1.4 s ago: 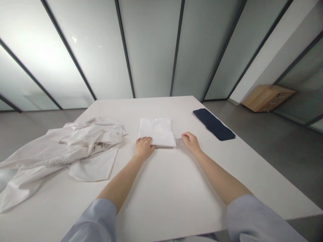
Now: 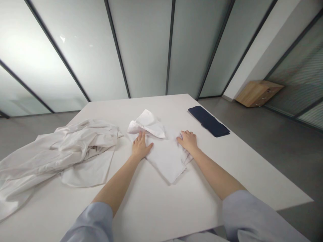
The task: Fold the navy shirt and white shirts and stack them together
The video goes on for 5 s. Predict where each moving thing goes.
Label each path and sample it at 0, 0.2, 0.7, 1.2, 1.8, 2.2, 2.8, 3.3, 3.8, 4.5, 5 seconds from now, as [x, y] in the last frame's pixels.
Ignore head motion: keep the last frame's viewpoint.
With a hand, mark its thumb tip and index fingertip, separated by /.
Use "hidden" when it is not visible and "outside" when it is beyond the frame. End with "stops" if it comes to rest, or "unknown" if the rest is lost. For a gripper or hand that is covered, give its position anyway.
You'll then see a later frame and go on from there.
white shirt: [161, 147] [161, 147] [160, 146] [153, 134] [161, 146] [161, 146] [72, 137] [60, 147] stops
navy shirt: [208, 121] [208, 121] [208, 121] [208, 121] [208, 121] [208, 121] [208, 121] [208, 121] [208, 120] [160, 132] [147, 130]
left hand: [151, 144]/[145, 133] [154, 145]/[148, 130] [152, 150]/[157, 145] [118, 133]/[125, 132] [160, 157]/[159, 136] [154, 149]/[154, 144] [80, 137]/[68, 128] [148, 155]/[147, 144] [154, 147]/[153, 141] [158, 149]/[155, 135] [151, 143]/[148, 136]
right hand: [178, 137]/[178, 135] [174, 136]/[172, 136] [173, 136]/[168, 137] [182, 134]/[183, 130] [165, 151]/[161, 151] [185, 133]/[182, 135] [182, 133]/[179, 134] [181, 134]/[179, 135] [203, 124]/[204, 121] [168, 142]/[167, 138] [173, 135]/[171, 136]

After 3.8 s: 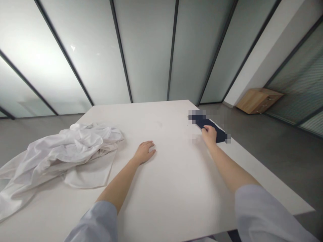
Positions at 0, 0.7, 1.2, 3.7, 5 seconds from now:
navy shirt: [208, 126] [163, 135] [150, 134] [150, 139] [163, 140]
left hand: [154, 151]/[154, 145] [159, 153]/[156, 139] [151, 147]/[149, 140] [121, 133]/[127, 132] [142, 148]/[147, 142]
right hand: [203, 130]/[204, 127] [169, 147]/[168, 143] [173, 139]/[172, 141] [169, 141]/[168, 140] [173, 139]/[172, 137]

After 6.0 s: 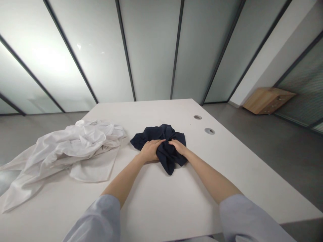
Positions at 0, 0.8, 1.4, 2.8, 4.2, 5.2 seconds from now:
navy shirt: [163, 143] [131, 105] [84, 139] [74, 144] stops
left hand: [163, 155]/[165, 141] [117, 106]/[115, 105] [82, 150]/[80, 141] [148, 141]/[145, 133] [154, 147]/[146, 137] [154, 146]/[146, 136]
right hand: [169, 141]/[166, 148] [189, 132]/[187, 137] [184, 135]/[183, 139] [170, 143]/[173, 134] unknown

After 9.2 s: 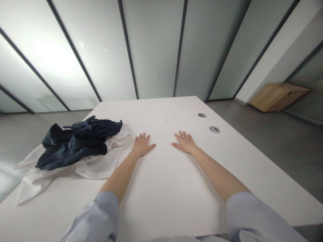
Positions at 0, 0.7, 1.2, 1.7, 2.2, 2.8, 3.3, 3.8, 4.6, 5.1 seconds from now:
navy shirt: [79, 142] [79, 142] [79, 142] [79, 142] [79, 142] [79, 142] [79, 142] [79, 142] [81, 132] [163, 138]

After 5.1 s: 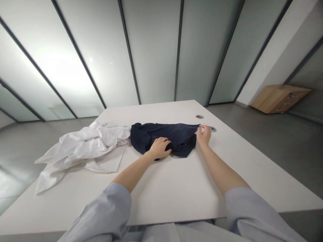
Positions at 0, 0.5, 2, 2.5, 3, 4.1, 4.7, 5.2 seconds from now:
navy shirt: [163, 137] [164, 137] [162, 127] [163, 126] [162, 127] [163, 133] stops
left hand: [171, 150]/[172, 143] [158, 148]/[162, 139] [160, 139]/[156, 136] [155, 140]/[153, 140] [152, 141]/[157, 137] [154, 137]/[152, 139] [152, 140]/[151, 137] [152, 138]/[150, 135]
right hand: [199, 128]/[197, 125] [182, 135]/[182, 134] [172, 139]/[171, 136] [177, 139]/[178, 135] [181, 140]/[181, 133] [193, 129]/[191, 128] [188, 132]/[188, 132] [191, 130]/[193, 130]

